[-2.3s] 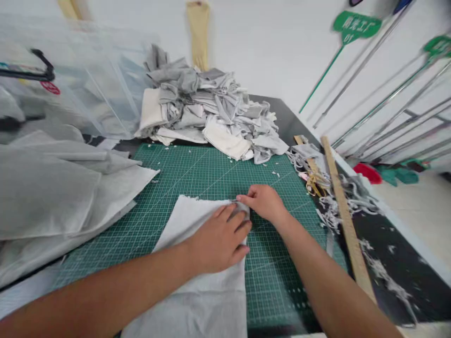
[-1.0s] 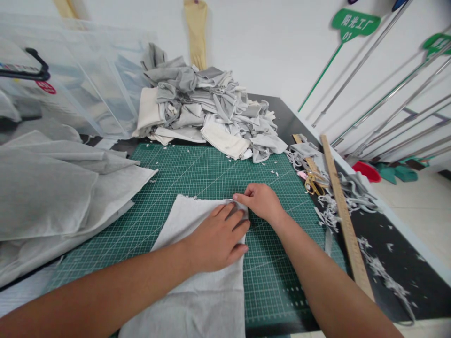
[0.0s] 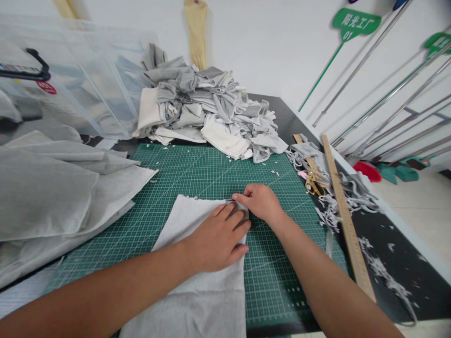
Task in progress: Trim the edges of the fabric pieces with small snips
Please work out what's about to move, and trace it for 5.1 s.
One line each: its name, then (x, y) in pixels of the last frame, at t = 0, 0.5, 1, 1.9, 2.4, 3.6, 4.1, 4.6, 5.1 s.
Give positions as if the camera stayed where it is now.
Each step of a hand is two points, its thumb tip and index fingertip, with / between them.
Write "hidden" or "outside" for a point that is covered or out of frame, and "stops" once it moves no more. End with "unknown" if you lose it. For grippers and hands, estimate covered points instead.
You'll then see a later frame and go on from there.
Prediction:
small blue-handled thread snips: (235, 199) (235, 199) (238, 198) (238, 199) (235, 200) (254, 195) (251, 197) stops
right hand: (235, 194)/(246, 201) (235, 193)/(247, 201) (238, 192)/(251, 201) (237, 194)/(249, 202) (236, 195)/(247, 202) (256, 189)/(266, 199) (252, 193)/(262, 202) (251, 194)/(261, 202) (249, 195)/(260, 204)

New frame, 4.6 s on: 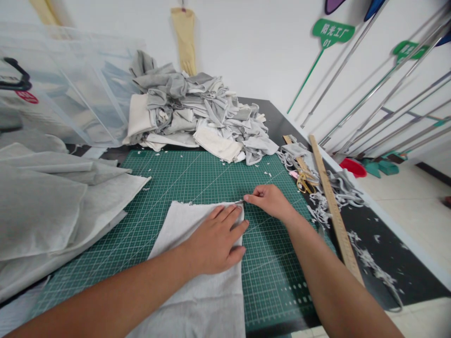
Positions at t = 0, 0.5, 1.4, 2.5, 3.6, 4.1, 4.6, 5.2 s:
right hand: (245, 196)/(255, 203) (243, 198)/(254, 206) (242, 198)/(255, 207) (239, 203)/(250, 206) stops

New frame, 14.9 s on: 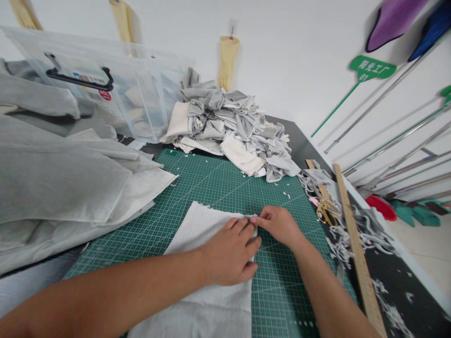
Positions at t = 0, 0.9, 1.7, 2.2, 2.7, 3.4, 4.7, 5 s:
left hand: (260, 267)/(261, 240) (261, 267)/(261, 239) (260, 267)/(260, 239) (260, 266)/(260, 240) (260, 266)/(261, 240) (260, 266)/(261, 240) (244, 233)/(252, 225) (240, 226)/(246, 215)
right hand: (253, 217)/(263, 224) (254, 218)/(263, 223) (252, 218)/(261, 223) (249, 217)/(259, 222) (249, 215)/(259, 222) (249, 212)/(258, 220) (258, 219)/(258, 208) (254, 220)/(251, 210)

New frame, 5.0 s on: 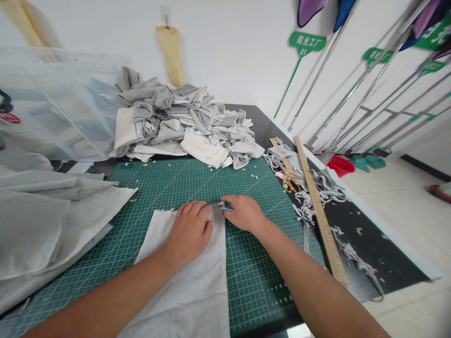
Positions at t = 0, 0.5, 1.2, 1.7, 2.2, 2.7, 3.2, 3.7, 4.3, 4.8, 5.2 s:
small blue-handled thread snips: (223, 206) (232, 201) (228, 200) (232, 198) (230, 199) (230, 198) (231, 197) (229, 198) (233, 200) (231, 201) (232, 204)
light grey rectangular fabric piece: (180, 276) (181, 274) (182, 275) (183, 273) (182, 273) (181, 272) (181, 272) (181, 274) (182, 275) (172, 281) (169, 286)
left hand: (209, 220)/(214, 208) (207, 215)/(210, 212) (210, 216)/(215, 214) (207, 212)/(211, 208) (222, 240)/(236, 226) (222, 240)/(233, 224) (223, 240)/(234, 225) (225, 239)/(235, 220) (226, 238)/(237, 219) (221, 250)/(229, 221) (244, 236)/(233, 220)
right hand: (225, 209)/(221, 201) (227, 205)/(229, 206) (222, 217)/(227, 209) (223, 211)/(224, 197) (229, 207)/(234, 207) (227, 207)/(230, 203) (233, 203)/(232, 205) (230, 202)/(232, 204) (230, 199)/(241, 210) (230, 198)/(240, 205) (231, 201)/(242, 210)

